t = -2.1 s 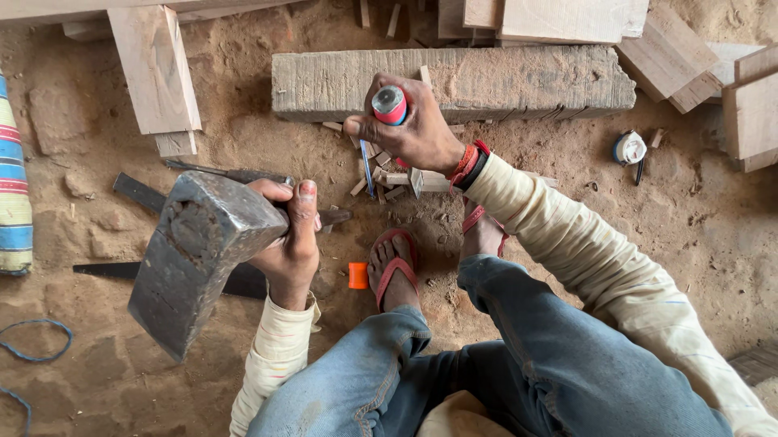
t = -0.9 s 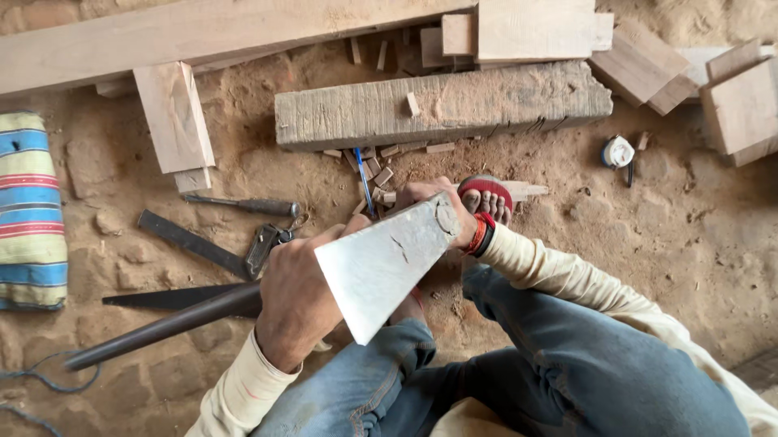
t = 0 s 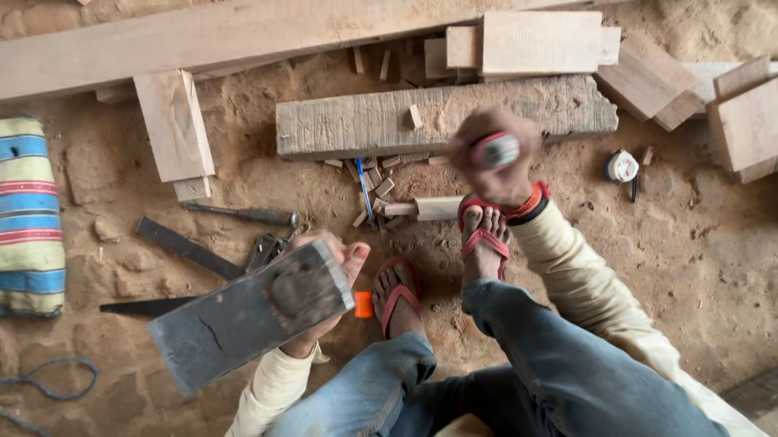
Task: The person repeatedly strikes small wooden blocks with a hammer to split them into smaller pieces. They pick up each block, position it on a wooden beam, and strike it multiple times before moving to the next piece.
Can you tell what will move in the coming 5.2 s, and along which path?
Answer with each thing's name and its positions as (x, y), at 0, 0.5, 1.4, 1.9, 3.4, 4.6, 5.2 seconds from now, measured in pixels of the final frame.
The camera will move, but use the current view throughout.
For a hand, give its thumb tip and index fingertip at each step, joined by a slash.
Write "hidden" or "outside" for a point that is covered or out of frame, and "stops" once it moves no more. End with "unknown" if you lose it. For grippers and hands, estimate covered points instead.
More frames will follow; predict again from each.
steel adze-style hammer with wooden handle: (253, 316) (261, 288) (284, 259) (256, 270) (235, 292) (237, 295) (122, 371)
chisel with red and blue handle: (492, 155) (497, 163) (516, 142) (512, 149) (423, 122) (403, 140) (415, 170)
wooden block with tenons: (450, 209) (467, 186) (450, 175) (464, 197) (481, 202) stops
left hand: (359, 255)/(343, 249) (349, 239)/(353, 222) (358, 229)/(350, 215) (344, 222)/(338, 210) (334, 228)/(319, 237) (334, 228)/(319, 241) (246, 307)/(240, 281)
right hand: (448, 149)/(459, 151) (447, 188)/(442, 168) (466, 205)/(439, 152) (453, 199)/(445, 181) (395, 112)/(408, 110) (371, 155)/(389, 150) (393, 188)/(401, 172)

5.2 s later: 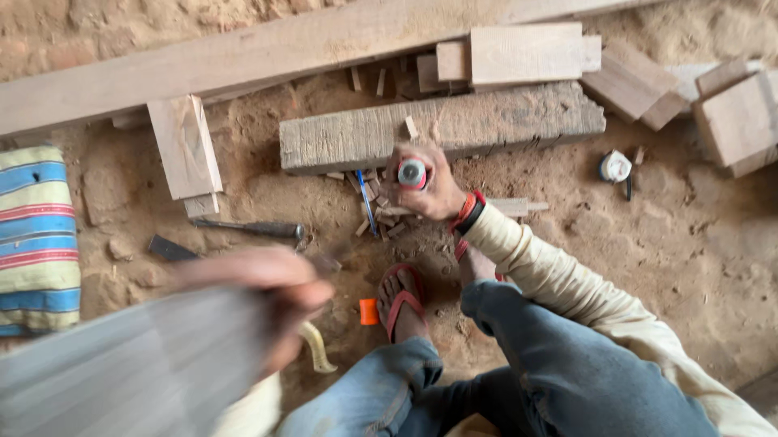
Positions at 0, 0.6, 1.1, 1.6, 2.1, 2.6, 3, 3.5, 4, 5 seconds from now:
steel adze-style hammer with wooden handle: (140, 358) (172, 218) (345, 181) (356, 209) (254, 269) (258, 290) (260, 279) (218, 288) (296, 242) (245, 335)
chisel with red and blue handle: (412, 176) (408, 190) (420, 192) (423, 206) (379, 165) (337, 158) (335, 149) (591, 187) (417, 98) (302, 223)
left hand: (253, 300)/(247, 277) (322, 243)/(315, 240) (379, 230)/(362, 220) (371, 223)/(364, 217) (344, 220)/(340, 219) (344, 222)/(334, 244) (347, 219)/(342, 237) (319, 224)/(302, 236) (376, 222)/(367, 204) (331, 245)/(309, 254)
right hand: (392, 194)/(399, 179) (387, 207)/(391, 196) (394, 213)/(402, 187) (398, 217)/(388, 178) (373, 161)/(368, 153) (316, 186)/(322, 157) (312, 176)/(325, 151) (538, 178)/(548, 179) (390, 138)/(387, 112) (289, 246)/(299, 225)

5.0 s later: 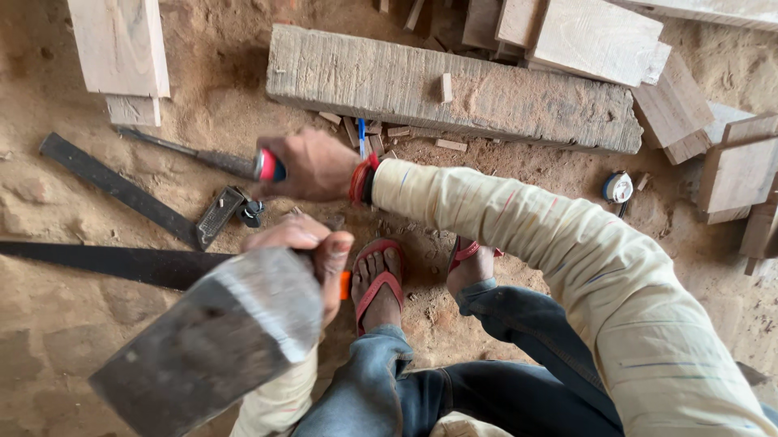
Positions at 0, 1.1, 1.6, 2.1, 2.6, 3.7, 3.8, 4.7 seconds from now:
steel adze-style hammer with wooden handle: (213, 340) (78, 293) (175, 314) (172, 319) (186, 310) (140, 276) (136, 271) (246, 255)
chisel with red and blue handle: (277, 168) (530, 112) (582, 212) (564, 204) (562, 179) (596, 175) (621, 151) (653, 186)
wooden block with tenons: (470, 195) (470, 195) (469, 178) (464, 160) (457, 159) (510, 126) (546, 82) (608, 37)
left hand: (342, 231)/(311, 238) (259, 264)/(229, 266) (317, 239)/(286, 240) (310, 236)/(279, 237) (321, 233)/(293, 233) (260, 231)/(227, 233) (250, 234)/(219, 237) (213, 230)/(191, 243)
right hand: (257, 196)/(272, 169) (477, 146)/(494, 123) (520, 196)/(532, 173) (493, 207)/(506, 141) (479, 197)/(490, 130) (523, 159)/(549, 111) (555, 120)/(588, 72) (668, 124)/(683, 141)

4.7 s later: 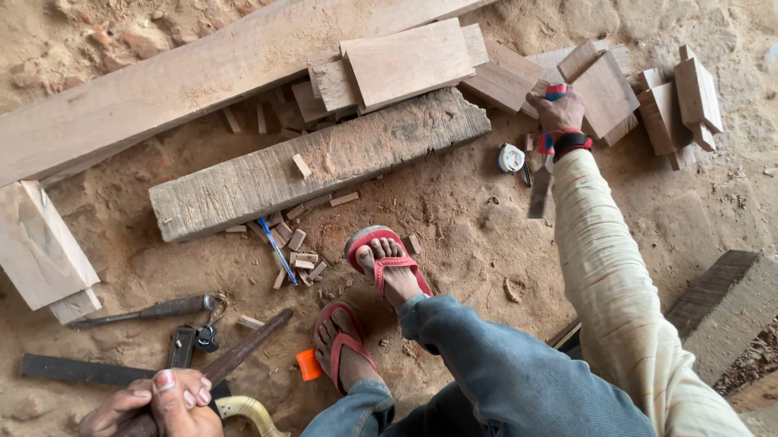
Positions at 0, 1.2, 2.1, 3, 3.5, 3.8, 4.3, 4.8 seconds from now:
steel adze-style hammer with wooden handle: (201, 382) (216, 369) (206, 386) outside outside outside outside outside
chisel with red and blue handle: (547, 140) (614, 88) (617, 108) (504, 172) (478, 194) (471, 202) (439, 176) (303, 195)
darker wooden block with tenons: (504, 80) (520, 27) (357, 127) stops
short wooden block with tenons: (603, 95) (603, 95) (595, 82) (434, 175) (385, 229) (381, 228) (365, 242) (365, 242)
left hand: (160, 376)/(144, 396) (142, 379)/(132, 391) (144, 396)/(162, 398) (174, 363)/(147, 385) (163, 372)/(139, 394) (175, 359)/(155, 381) (220, 363)/(168, 367) (236, 428)/(209, 351)
right hand: (523, 87)/(547, 92) (610, 36)/(621, 23) (566, 111)/(627, 48) (460, 188)/(459, 160) (411, 221)/(403, 201) (423, 221)/(419, 205) (415, 184)/(404, 175) (271, 219)/(294, 203)

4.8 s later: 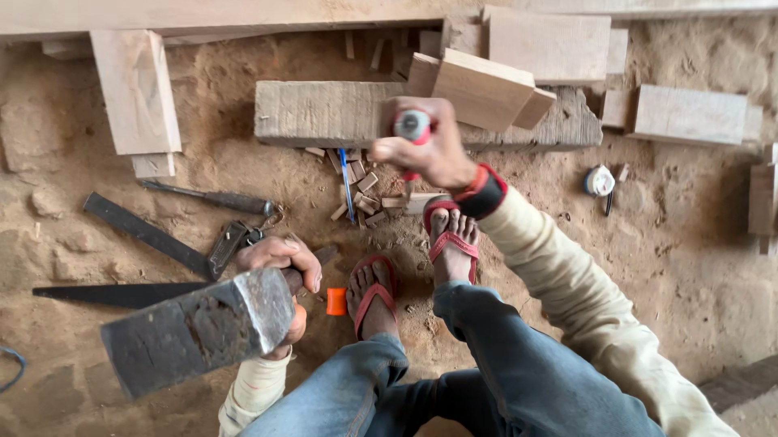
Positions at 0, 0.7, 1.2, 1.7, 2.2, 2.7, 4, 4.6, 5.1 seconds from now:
steel adze-style hammer with wooden handle: (201, 330) (202, 323) (252, 316) (250, 314) (246, 312) (256, 320) (306, 210) (330, 186) (302, 194)
chisel with red and blue handle: (412, 136) (391, 139) (408, 172) (407, 175) (414, 167) (413, 187) hidden (415, 197) (449, 176)
left hand: (300, 320)/(288, 244) (297, 320)/(298, 247) (330, 271)/(334, 256) (371, 284)/(345, 261) (371, 278)/(340, 261) (309, 308)/(334, 267) (369, 262)/(365, 229) (371, 237)/(363, 206) (343, 225)/(334, 199)
right hand: (377, 147)/(397, 141) (351, 156)/(373, 154) (379, 187)/(394, 185) (382, 190)/(393, 186) (381, 179)/(396, 179) (385, 196)/(395, 189) (377, 207)/(379, 166) (392, 208)/(397, 141) (353, 210)/(347, 166)

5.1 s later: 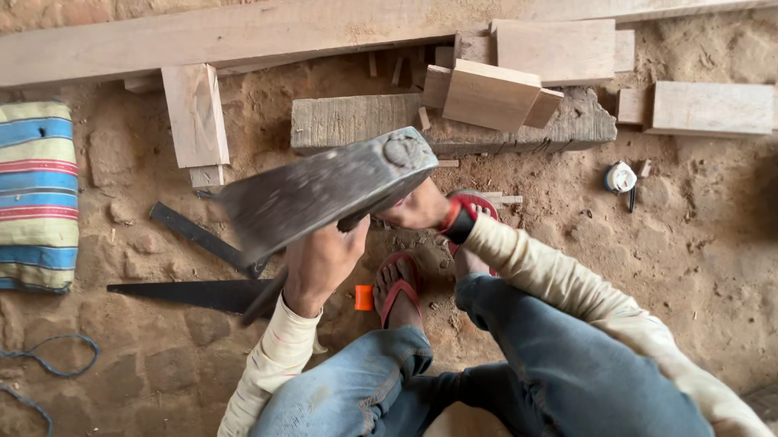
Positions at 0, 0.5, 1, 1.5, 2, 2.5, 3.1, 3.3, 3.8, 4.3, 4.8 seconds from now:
steel adze-style hammer with wooden handle: (331, 191) (272, 253) (297, 238) (284, 228) (272, 231) (260, 232) (254, 241) (247, 242) (240, 245) (241, 242) (250, 248)
chisel with red and blue handle: (466, 176) (497, 157) (509, 180) (514, 165) (506, 161) (501, 160) (435, 126) (412, 133) (400, 137) (404, 149) (408, 172)
short wooden block with tenons: (468, 199) (448, 202) (461, 179) (458, 175) (462, 199) (464, 198) (449, 197) stops
left hand: (366, 218)/(358, 194) (365, 217)/(362, 210) (380, 215)/(387, 199) (374, 202)/(370, 193) (366, 201)/(363, 197) (356, 194)/(348, 207) (351, 197)/(337, 215) (346, 201)/(329, 211) (343, 201)/(321, 206) (341, 200)/(322, 205) (351, 216)/(335, 212)
right hand: (377, 209)/(371, 169) (419, 201)/(429, 171) (448, 209)/(433, 153) (447, 208)/(437, 150) (461, 209)/(461, 198) (447, 199)/(454, 194) (404, 133)/(412, 117) (379, 143)/(395, 132) (362, 151)/(390, 137) (370, 168)/(394, 158) (389, 186)/(396, 178)

